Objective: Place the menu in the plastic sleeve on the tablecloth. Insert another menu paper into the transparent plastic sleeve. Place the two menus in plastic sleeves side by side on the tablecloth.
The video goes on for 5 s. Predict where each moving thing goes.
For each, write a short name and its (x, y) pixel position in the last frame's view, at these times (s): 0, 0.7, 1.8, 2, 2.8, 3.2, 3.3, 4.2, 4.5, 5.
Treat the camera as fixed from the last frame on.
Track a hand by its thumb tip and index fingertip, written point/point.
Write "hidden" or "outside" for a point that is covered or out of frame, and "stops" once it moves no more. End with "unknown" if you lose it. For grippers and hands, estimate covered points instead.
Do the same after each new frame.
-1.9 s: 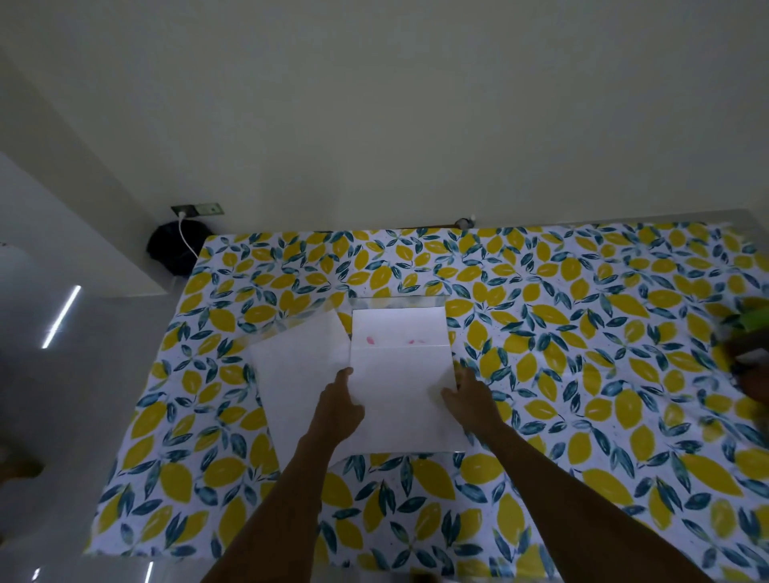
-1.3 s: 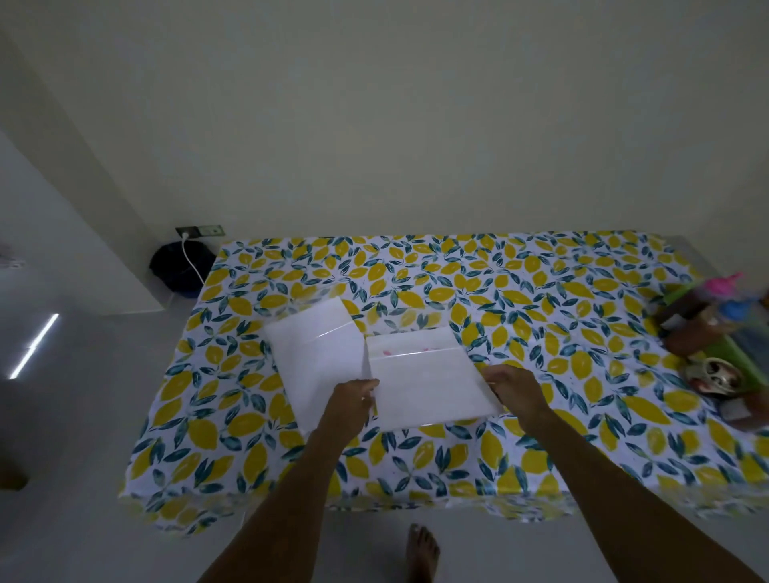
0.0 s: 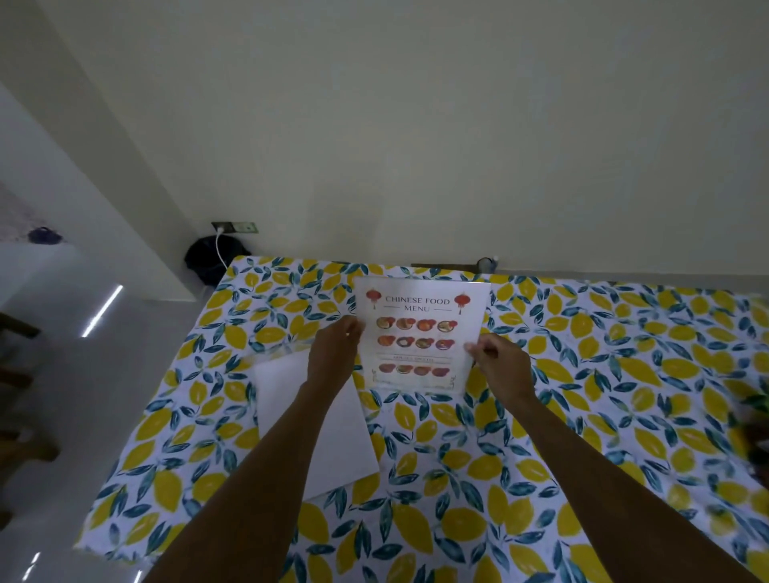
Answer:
Thai food menu in clear plastic stand: (324, 423) (324, 423) (310, 417) (308, 420) (291, 448) (284, 378) (288, 364) (302, 333) stops
left hand: (358, 324)/(358, 335) (358, 322)/(355, 336) (263, 406)/(254, 409) (261, 415)/(252, 415) (204, 462)/(217, 441) (217, 408)/(213, 404) (221, 372)/(207, 384) (239, 323)/(237, 331) (239, 322)/(236, 329) (238, 319)/(241, 326)
right hand: (468, 346)/(477, 357) (466, 337)/(479, 347) (340, 414)/(359, 402) (339, 421)/(348, 402) (339, 464)/(342, 441) (335, 391)/(330, 405) (338, 376)/(338, 393) (350, 337)/(347, 346) (349, 336)/(345, 346) (351, 344)/(343, 353)

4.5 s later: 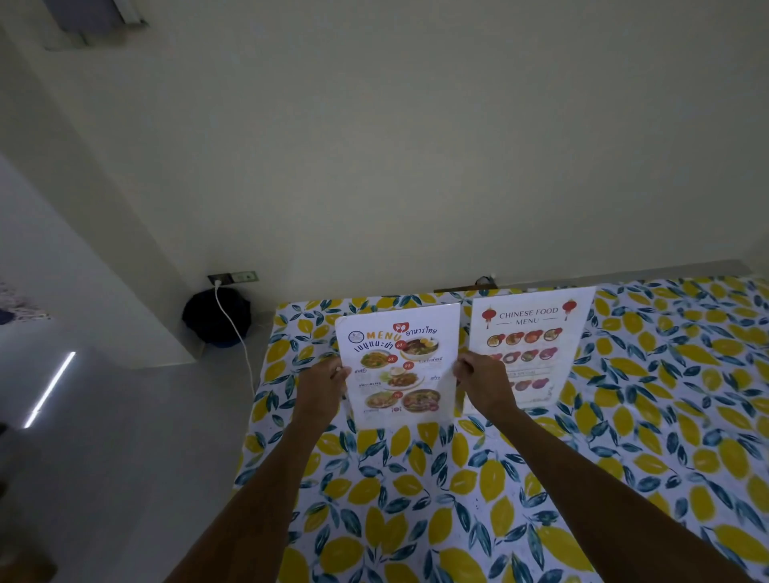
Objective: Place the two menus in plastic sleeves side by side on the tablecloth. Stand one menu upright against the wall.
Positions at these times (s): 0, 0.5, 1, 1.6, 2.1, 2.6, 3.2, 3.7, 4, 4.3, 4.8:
Chinese food menu in clear plastic stand: (527, 351) (527, 351) (527, 351) (527, 351) (527, 351) (523, 351) (575, 320) (714, 254) outside outside (748, 247)
left hand: (346, 367)/(341, 376) (345, 364)/(344, 372) (351, 370)/(342, 371) (433, 424)/(409, 405) (513, 419)/(486, 403) (497, 376)/(463, 359) (542, 337)/(528, 337) (699, 272)/(678, 270) (755, 253)/(735, 253) (753, 254)/(735, 258) (734, 256)/(716, 260)
right hand: (461, 363)/(458, 374) (464, 372)/(460, 381) (463, 371)/(463, 382) (535, 426)/(527, 401) (621, 431)/(614, 412) (574, 370)/(574, 357) (624, 333)/(623, 333) outside outside outside outside

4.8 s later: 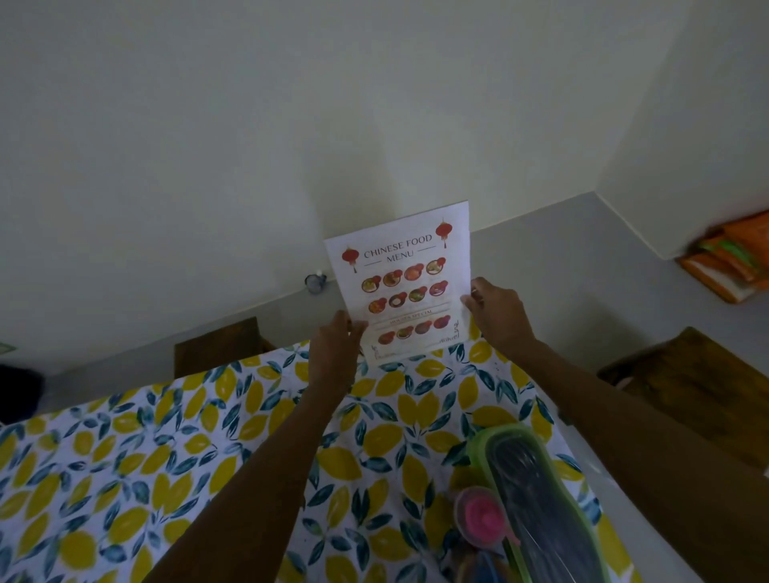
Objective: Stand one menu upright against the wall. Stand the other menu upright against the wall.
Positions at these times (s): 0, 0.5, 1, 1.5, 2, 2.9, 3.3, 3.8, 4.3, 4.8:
left hand: (363, 321)/(353, 325) (363, 323)/(350, 330) (372, 339)/(351, 328) (267, 452)/(250, 417) outside outside outside outside outside outside
right hand: (464, 296)/(473, 298) (465, 296)/(471, 307) (463, 304)/(468, 294) (330, 426)/(344, 385) outside outside outside outside outside outside

